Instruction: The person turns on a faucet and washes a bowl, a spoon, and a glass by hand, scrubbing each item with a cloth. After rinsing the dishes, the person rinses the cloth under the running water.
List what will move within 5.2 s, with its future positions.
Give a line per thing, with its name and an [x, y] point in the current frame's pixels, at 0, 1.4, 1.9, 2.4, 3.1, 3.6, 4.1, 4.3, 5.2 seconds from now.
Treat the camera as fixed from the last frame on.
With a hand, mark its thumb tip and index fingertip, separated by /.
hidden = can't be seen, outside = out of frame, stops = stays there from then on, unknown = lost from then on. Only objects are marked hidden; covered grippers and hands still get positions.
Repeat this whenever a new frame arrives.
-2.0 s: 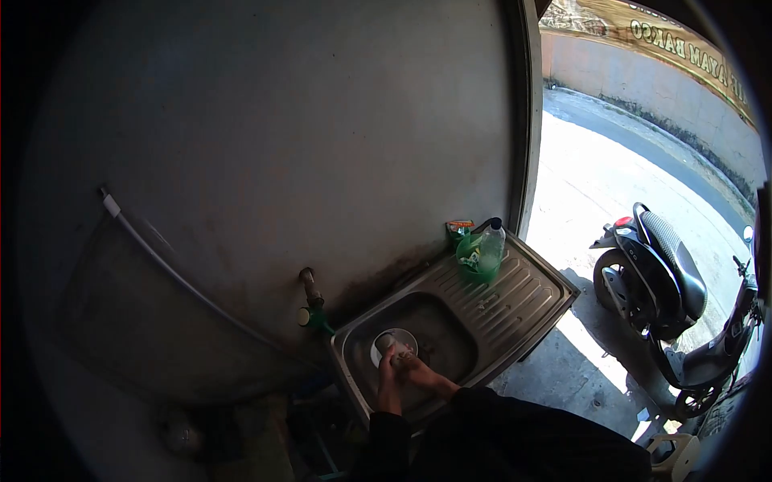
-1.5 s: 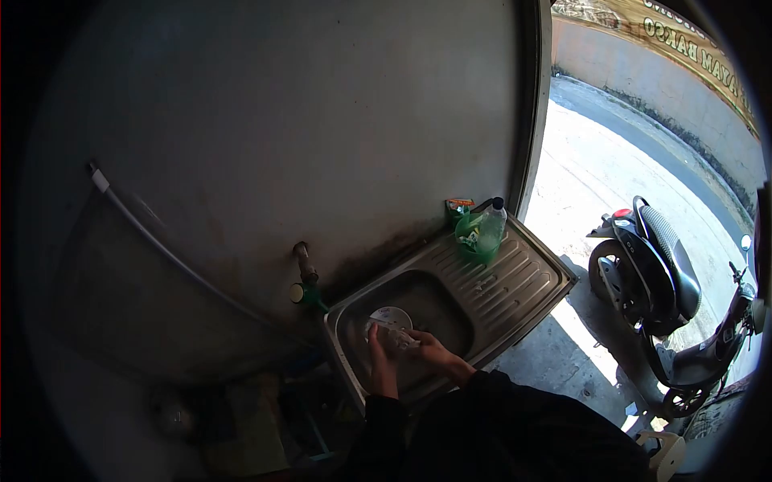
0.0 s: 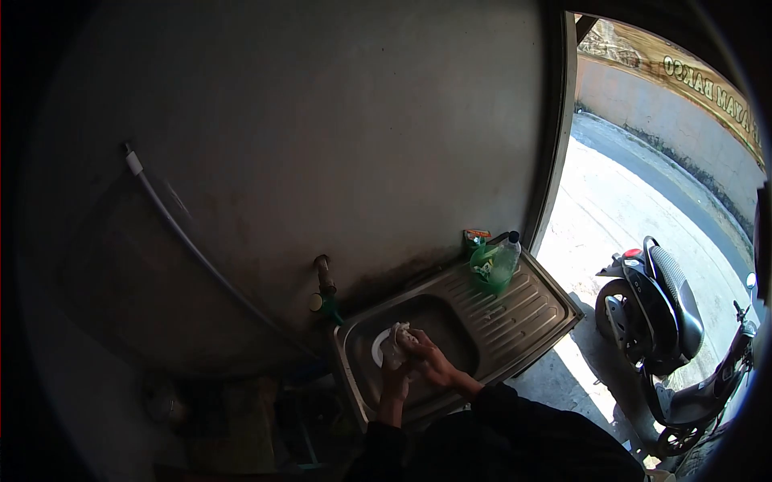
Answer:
clear glass mug: [394, 351] [394, 355] [377, 369] [363, 369] [358, 359] [375, 354] [352, 358] [357, 370] [374, 377]
soapy dishcloth: [403, 334] [414, 344] [387, 354] [378, 370] [381, 364] [392, 372] [378, 361] [375, 354] [386, 372]
left hand: [412, 359]/[405, 340] [375, 352]/[394, 344] [364, 368]/[377, 359] [354, 362]/[371, 354] [353, 356]/[372, 349] [380, 356]/[390, 357] [352, 357]/[361, 353] [346, 364]/[366, 352] [361, 383]/[376, 372]
right hand: [415, 360]/[406, 333] [407, 369]/[403, 342] [392, 374]/[383, 355] [381, 388]/[374, 381] [373, 381]/[367, 363] [382, 383]/[376, 366] [381, 380]/[372, 367] [373, 380]/[365, 359] [375, 393]/[373, 370]

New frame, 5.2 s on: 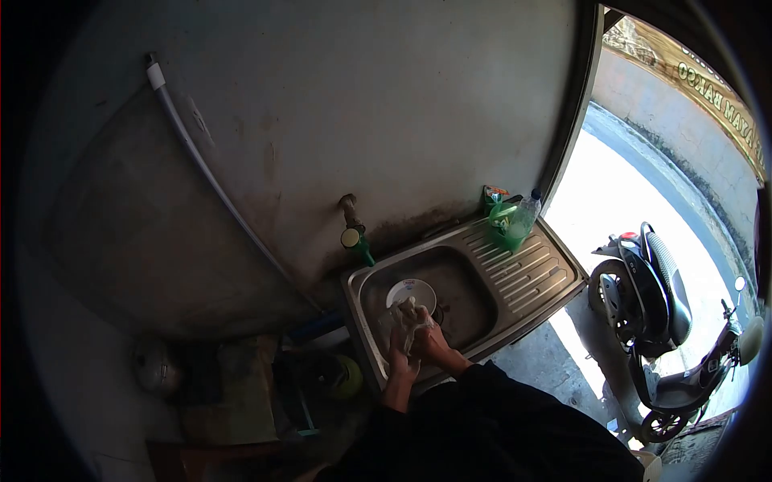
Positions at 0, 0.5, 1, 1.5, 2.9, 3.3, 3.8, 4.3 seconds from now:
clear glass mug: [405, 323] [418, 323] [411, 311] [421, 300] [515, 274] stops
soapy dishcloth: [417, 317] [429, 306] [458, 302] [433, 313] [528, 306] [531, 316] [523, 315] [507, 308]
left hand: [390, 330]/[404, 319] [432, 329]/[417, 310] [405, 305]/[416, 298] [420, 302]/[437, 298] [452, 322]/[445, 321] [438, 340]/[434, 341] [408, 321]/[402, 325] [406, 314]/[404, 316]
right hand: [404, 341]/[404, 315] [421, 328]/[418, 305] [446, 311]/[446, 293] [424, 331]/[417, 313] [527, 310]/[520, 306] [529, 321]/[526, 313] [516, 320]/[513, 311] [506, 308]/[498, 303]

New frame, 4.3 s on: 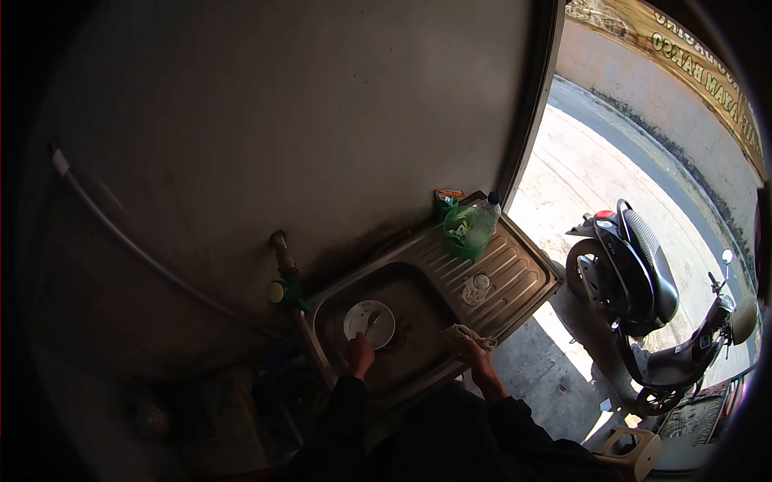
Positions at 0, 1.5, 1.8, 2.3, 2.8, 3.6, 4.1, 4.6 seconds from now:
soapy dishcloth: [467, 337] [401, 320] [390, 317] [379, 339] [372, 351] [394, 349] [382, 341] [403, 315]
metal spoon: [369, 324] [380, 343] [374, 346] [370, 323] [354, 335] [327, 336] [356, 336] [383, 335]
left hand: [364, 343]/[363, 344] [370, 359]/[378, 368] [367, 357]/[373, 366] [368, 354]/[376, 360] [348, 339]/[364, 339] [324, 334]/[339, 326] [381, 355]/[380, 346] [383, 352]/[387, 352]
right hand: [464, 339]/[456, 331] [384, 321]/[383, 320] [375, 323]/[374, 317] [370, 332]/[367, 334] [362, 358]/[360, 352] [386, 367]/[383, 353] [380, 355]/[377, 339] [396, 318]/[394, 313]

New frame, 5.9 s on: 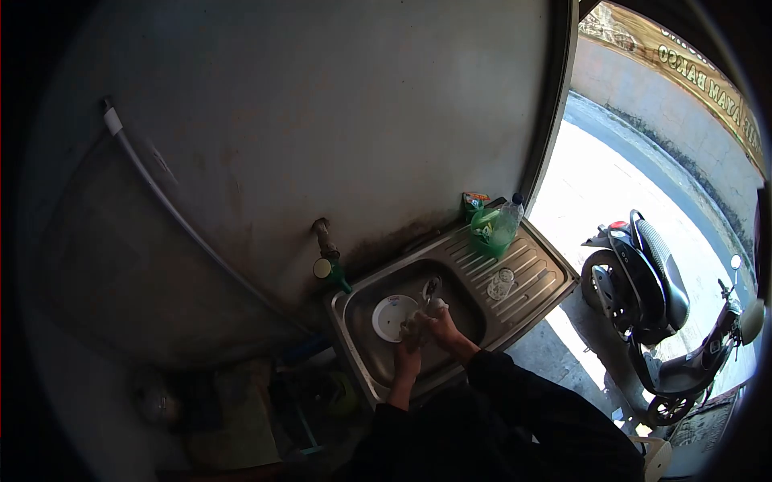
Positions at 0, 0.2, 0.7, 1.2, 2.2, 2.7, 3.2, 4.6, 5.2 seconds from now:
soapy dishcloth: [428, 312] [426, 311] [402, 324] [415, 313] [464, 290] [523, 315] [515, 306] [466, 309] [410, 318]
metal spoon: [427, 299] [419, 307] [371, 310] [390, 318] [428, 333] [480, 301] [484, 287] stops
left hand: [420, 339]/[421, 340] [396, 327]/[396, 324] [373, 308]/[379, 305] [406, 330]/[400, 327] [430, 334]/[428, 338] [480, 305]/[485, 302] [462, 299]/[449, 289] [372, 327]/[361, 318] [368, 327]/[365, 319]
right hand: [423, 309]/[421, 306] [412, 326]/[413, 318] [404, 347]/[396, 326] [410, 336]/[404, 320] [450, 307]/[450, 296] [515, 321]/[517, 312] [517, 305]/[512, 297] [467, 308]/[467, 302] [416, 339]/[400, 327]

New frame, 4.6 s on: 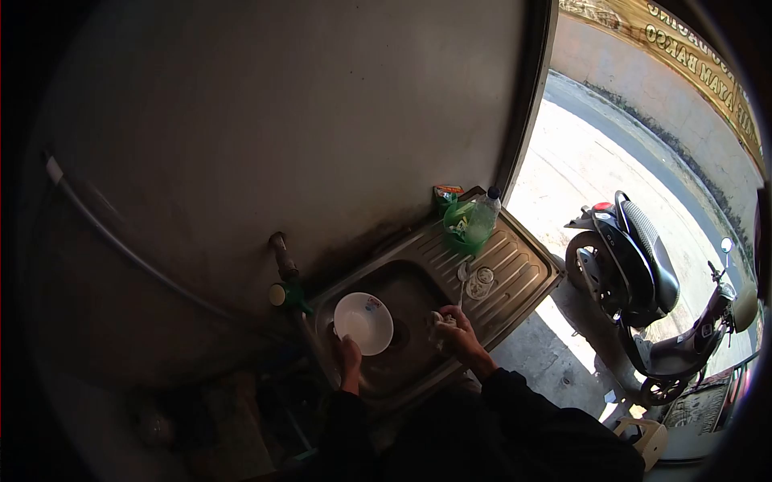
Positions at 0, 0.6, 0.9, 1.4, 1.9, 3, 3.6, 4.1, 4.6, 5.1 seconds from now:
soapy dishcloth: [440, 323] [381, 333] [376, 351] [364, 347] [358, 354] [386, 319] [406, 334] [412, 319] [402, 314] [401, 334]
white patterned bowl: [363, 323] [361, 341] [362, 337] [363, 320] [366, 337] [362, 341] [371, 328] [378, 336] [380, 337] [366, 335]
left hand: [347, 336]/[336, 327] [336, 349]/[333, 339] [345, 349]/[345, 336] [341, 342]/[342, 332] [340, 351]/[350, 341] [334, 357]/[337, 348] [377, 350]/[370, 348] [375, 344]/[372, 337] [377, 343]/[378, 333] [371, 344]/[373, 337]
right hand: [441, 322]/[441, 315] [390, 354]/[371, 344] [387, 359]/[369, 354] [378, 363]/[366, 355] [372, 380]/[354, 360] [386, 329]/[376, 307] [394, 345]/[399, 315] [404, 337]/[401, 316] [415, 317]/[392, 313] [411, 343]/[393, 324]

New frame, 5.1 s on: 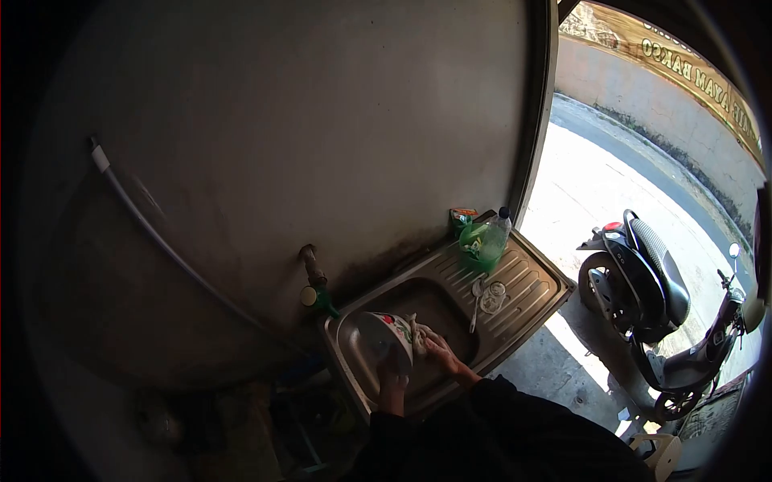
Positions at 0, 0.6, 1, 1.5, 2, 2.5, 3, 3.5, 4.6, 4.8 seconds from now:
soapy dishcloth: [419, 335] [437, 317] [437, 317] [395, 352] [410, 330] [398, 322] [392, 340] [424, 347] [446, 333] [444, 330]
white patterned bowl: [385, 343] [400, 327] [397, 333] [391, 339] [386, 336] [395, 337] [398, 341] [388, 351] [394, 367] [420, 371]
left hand: [389, 351]/[391, 345] [388, 347]/[395, 340] [373, 345]/[378, 338] [363, 347]/[369, 337] [361, 343]/[364, 332] [364, 342]/[366, 334] [367, 345]/[373, 338] [375, 365]/[367, 352] [393, 356]/[379, 348] [421, 336]/[401, 318]
right hand: [428, 342]/[411, 327] [430, 330]/[429, 310] [427, 325]/[421, 315] [405, 372]/[391, 358] [409, 351]/[392, 329] [401, 339]/[390, 324] [397, 362]/[388, 342] [415, 352]/[421, 344] [441, 334]/[441, 331] [439, 332]/[439, 330]

